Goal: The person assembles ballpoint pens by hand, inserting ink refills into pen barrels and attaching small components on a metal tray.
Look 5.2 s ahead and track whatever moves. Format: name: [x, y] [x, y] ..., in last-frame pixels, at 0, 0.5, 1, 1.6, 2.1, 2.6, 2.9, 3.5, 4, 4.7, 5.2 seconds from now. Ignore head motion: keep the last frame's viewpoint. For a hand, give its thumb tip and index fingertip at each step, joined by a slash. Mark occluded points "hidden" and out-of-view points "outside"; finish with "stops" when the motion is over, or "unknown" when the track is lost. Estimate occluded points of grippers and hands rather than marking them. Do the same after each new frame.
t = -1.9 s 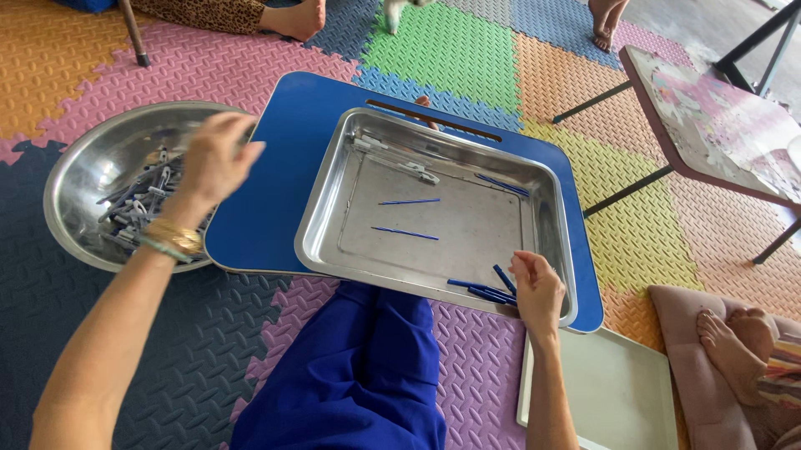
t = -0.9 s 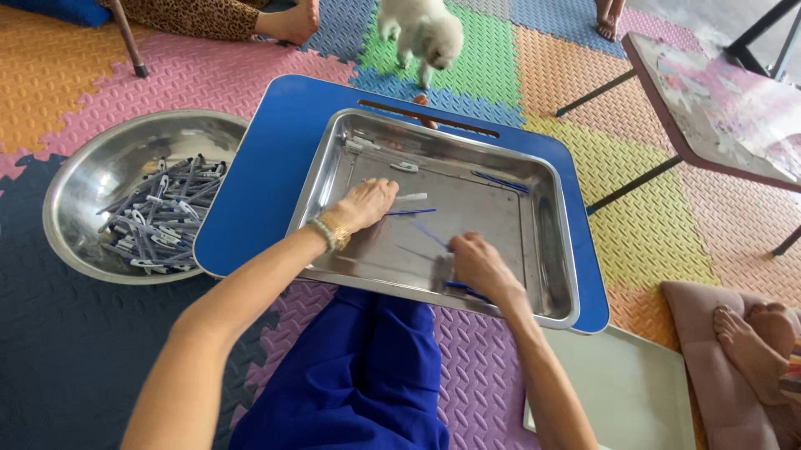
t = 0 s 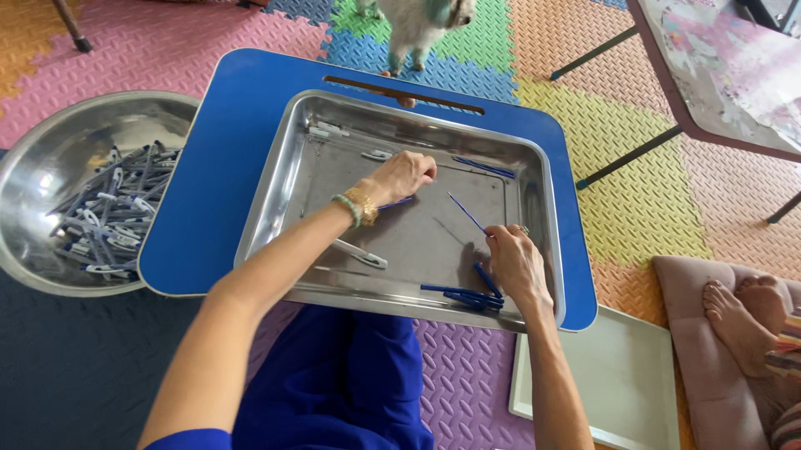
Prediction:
thin blue ink refill: [472, 217] [451, 235] [430, 248] [438, 265] [433, 276] [452, 258] [445, 260] hidden hidden hidden hidden
clear pen barrel with white clip: [345, 246] [345, 246] [345, 246] [360, 243] [378, 254] [374, 235] [371, 240] [391, 243] [387, 255] [386, 283] [391, 295]
dark blue pen plunger tube: [487, 279] [487, 279] [487, 279] [487, 279] [487, 279] [487, 279] [487, 279] [487, 279] [469, 269] [461, 272] [449, 283]
left hand: [431, 179]/[430, 178] [421, 204]/[426, 204] [416, 232]/[426, 226] [359, 242]/[360, 235] [376, 257]/[378, 250] [370, 237]/[372, 232] [368, 242]/[370, 236] [386, 253]/[397, 239] [403, 269]/[418, 245] [399, 296]/[420, 269] [405, 308]/[427, 282]
right hand: [489, 238]/[485, 233] [482, 255]/[478, 249] [450, 257]/[447, 251] [466, 273]/[460, 269] [453, 275]/[445, 272] [491, 267]/[481, 261] [488, 268]/[477, 262] [488, 273]/[492, 260] [474, 283]/[461, 264] [501, 265]/[502, 257] [462, 275]/[462, 268]

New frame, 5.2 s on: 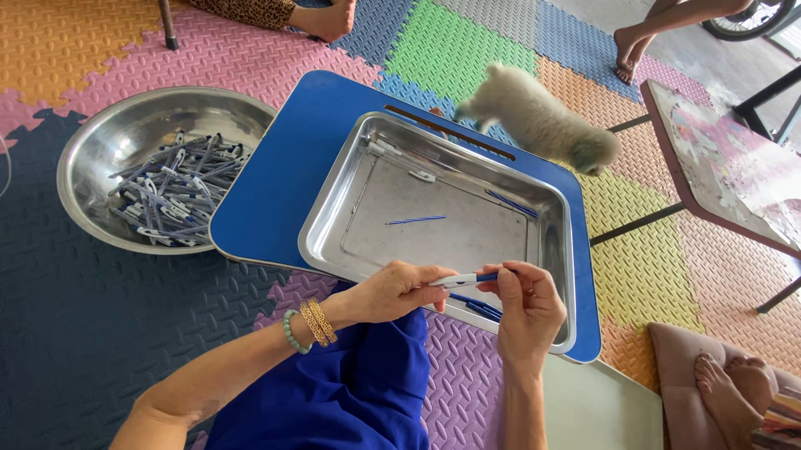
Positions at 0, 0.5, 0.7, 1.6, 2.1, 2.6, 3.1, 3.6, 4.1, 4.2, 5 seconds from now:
clear pen barrel with white clip: [434, 284] [433, 287] [434, 290] [441, 290] [437, 292] [437, 292] [427, 296] [451, 302] [457, 304] [455, 303] [446, 299]
dark blue pen plunger tube: [492, 276] [490, 279] [488, 285] [482, 284] [485, 282] [487, 279] [496, 285] [507, 294] [511, 298] [509, 298] [483, 293]
left hand: [446, 296]/[466, 279] [441, 298]/[461, 283] [442, 300]/[464, 283] [443, 280]/[448, 309] [437, 282]/[442, 307] [446, 280]/[447, 312] [429, 293]/[437, 308] [454, 300]/[473, 292] [463, 302]/[481, 295] [461, 300]/[479, 295] [449, 291]/[463, 302]
right hand: [505, 271]/[504, 266] [510, 273]/[507, 272] [502, 275]/[503, 285] [488, 275]/[484, 277] [473, 281]/[475, 281] [504, 276]/[496, 268] [536, 280]/[527, 280] [535, 287]/[528, 282] [536, 287]/[527, 287] [533, 285]/[523, 285] [487, 291]/[485, 285]

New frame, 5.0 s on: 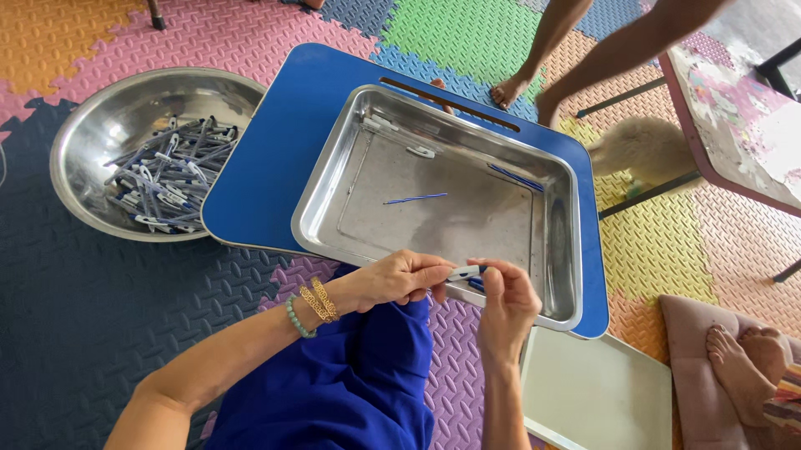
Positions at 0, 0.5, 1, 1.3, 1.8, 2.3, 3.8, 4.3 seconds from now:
left hand: [446, 268]/[461, 279] [444, 267]/[447, 287] [443, 268]/[443, 293] [440, 269]/[440, 291] [446, 288]/[462, 276] [435, 288]/[455, 273] [434, 269]/[437, 294] [434, 277]/[440, 294]

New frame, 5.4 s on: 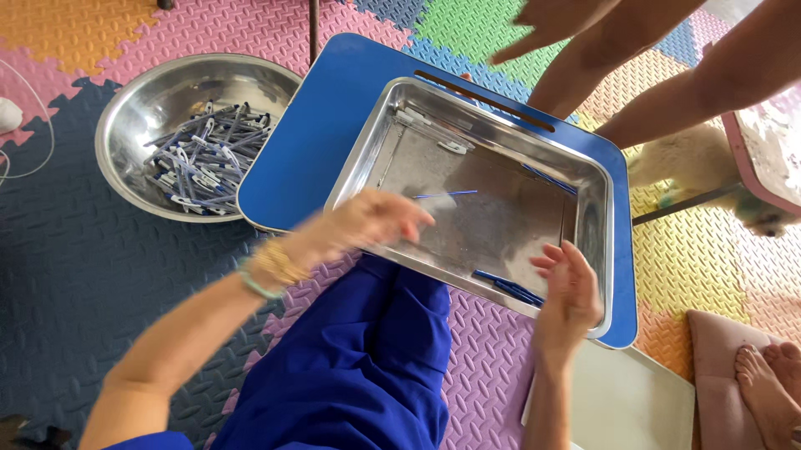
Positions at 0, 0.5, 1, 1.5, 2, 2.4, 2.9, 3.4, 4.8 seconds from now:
thin blue ink refill: [447, 194] [447, 194] [447, 194] [441, 200] [471, 208] [478, 201] [473, 206] [473, 213] [501, 223]
clear pen barrel with white clip: [407, 212] [200, 136] hidden hidden hidden hidden hidden hidden hidden
clear pen barrel with white clip: [442, 144] [442, 144] [442, 144] [442, 144] [442, 144] [442, 144] [442, 144] [442, 144] [455, 211]
left hand: [411, 228]/[431, 219] [206, 131]/[214, 144] [338, 115]/[344, 107] [397, 136]/[394, 144] [399, 132]/[400, 141] [431, 174]/[442, 177] [444, 190]/[456, 196] [456, 205]/[474, 194] [472, 215]/[475, 211]
right hand: [561, 265]/[563, 243] [513, 284]/[514, 275] [502, 280]/[502, 264] [459, 213]/[452, 198] [478, 224]/[471, 217] [481, 215]/[478, 208] [482, 216]/[477, 213] [477, 224]/[469, 206] [530, 231]/[505, 225]

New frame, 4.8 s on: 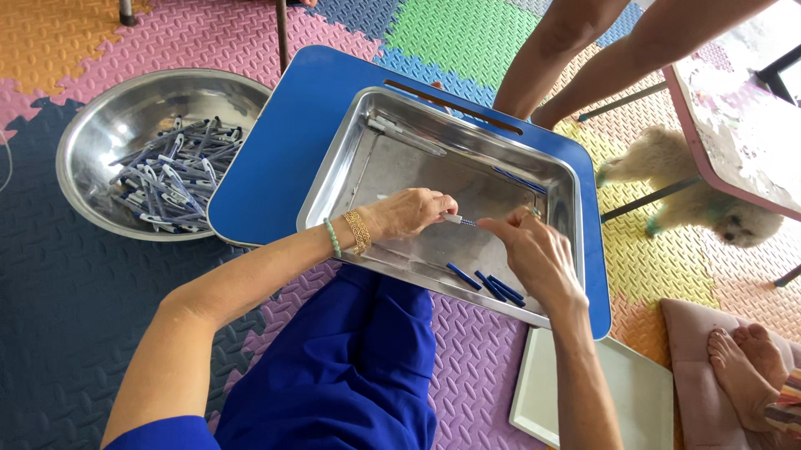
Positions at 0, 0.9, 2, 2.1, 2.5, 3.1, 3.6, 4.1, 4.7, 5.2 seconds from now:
clear pen barrel with white clip: [432, 214] [439, 209] [441, 233] [441, 234] [443, 236] [444, 235] [439, 245] [422, 255] [411, 276] [411, 282]
dark blue pen plunger tube: [464, 276] [483, 232] [505, 234] [506, 235] [502, 239] [491, 238] [478, 248] [466, 258] [455, 276] [454, 282]
left hand: [448, 217]/[451, 213] [458, 215]/[472, 196] [456, 247]/[477, 226] [454, 250]/[474, 229] [457, 250]/[472, 233] [459, 252]/[473, 236] [450, 256]/[465, 242] [436, 268]/[448, 252] [419, 291]/[431, 272] [418, 295]/[432, 277]
right hand: [504, 230]/[480, 225] [485, 247]/[478, 230] [517, 237]/[511, 219] [517, 238]/[513, 220] [505, 240]/[511, 225] [487, 241]/[493, 230] [486, 252]/[492, 248] [470, 261]/[473, 252] [460, 274]/[463, 274] [467, 276]/[464, 278]

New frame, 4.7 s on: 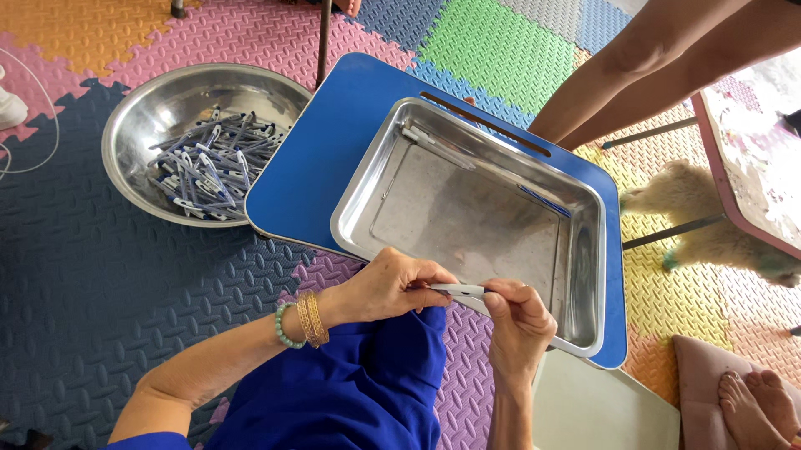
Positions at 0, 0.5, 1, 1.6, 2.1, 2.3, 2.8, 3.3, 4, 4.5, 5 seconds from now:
clear pen barrel with white clip: [441, 288] [440, 293] [442, 289] [434, 270] [211, 125] [200, 155] [211, 180] [234, 181] [202, 152] hidden hidden
dark blue pen plunger tube: [487, 292] [487, 297] [490, 292] [474, 269] [234, 99] [220, 131] [239, 132] hidden hidden hidden hidden
left hand: [447, 303]/[460, 285] [445, 307]/[460, 290] [446, 305]/[459, 286] [437, 273]/[444, 283] [223, 125]/[227, 124] [211, 151]/[216, 161] [225, 157]/[241, 128] [249, 152]/[265, 131] [240, 167]/[228, 142] [444, 183]/[450, 177] [457, 196]/[464, 200]
right hand: [487, 291]/[491, 291] [495, 293]/[491, 295] [500, 291]/[499, 293] [509, 296]/[512, 280] [541, 295]/[539, 291] [524, 295]/[523, 291] [485, 271]/[486, 259] [543, 286]/[542, 276] [549, 220]/[547, 209] [497, 232]/[491, 224] [541, 205]/[544, 197]

